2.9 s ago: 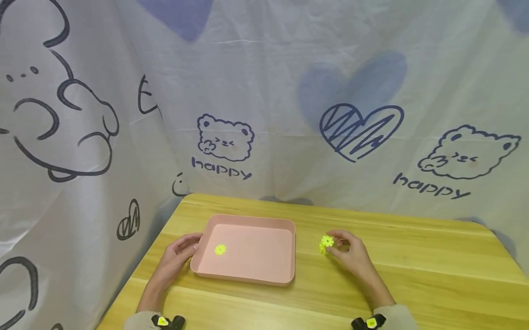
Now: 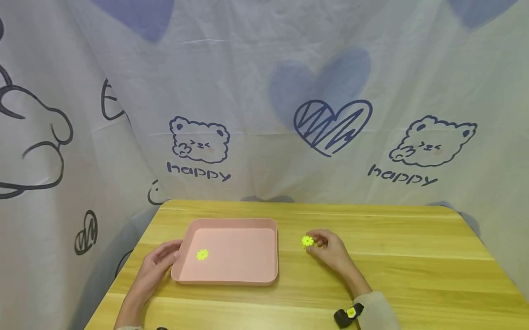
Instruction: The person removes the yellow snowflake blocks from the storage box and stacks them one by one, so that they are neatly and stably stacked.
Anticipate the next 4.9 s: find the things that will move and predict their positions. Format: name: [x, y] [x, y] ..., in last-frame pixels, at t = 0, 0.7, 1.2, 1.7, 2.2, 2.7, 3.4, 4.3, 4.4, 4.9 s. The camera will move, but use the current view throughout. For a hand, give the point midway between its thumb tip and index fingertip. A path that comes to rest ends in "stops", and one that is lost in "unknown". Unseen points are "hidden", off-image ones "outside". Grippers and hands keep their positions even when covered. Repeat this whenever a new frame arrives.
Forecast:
yellow snowflake block: [203, 255] [203, 255] [203, 255] [203, 255] [203, 255] [202, 255] [206, 255] [224, 246] [228, 243] [244, 239]
right hand: [303, 237] [294, 234] [263, 241] [234, 241] [212, 242] [205, 247] [209, 251] [225, 240] [227, 239] [242, 236]

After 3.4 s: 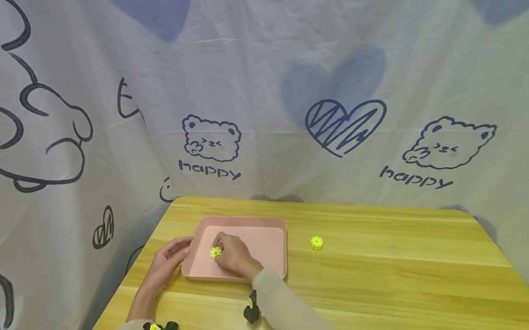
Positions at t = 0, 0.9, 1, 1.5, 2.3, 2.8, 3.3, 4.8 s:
yellow snowflake block: [216, 252] [234, 243] [238, 241] [253, 237] [276, 239] [292, 239] [303, 238] [319, 239]
right hand: [218, 248] [234, 237] [237, 237] [251, 234] [275, 235] [288, 236] [299, 236] [314, 235]

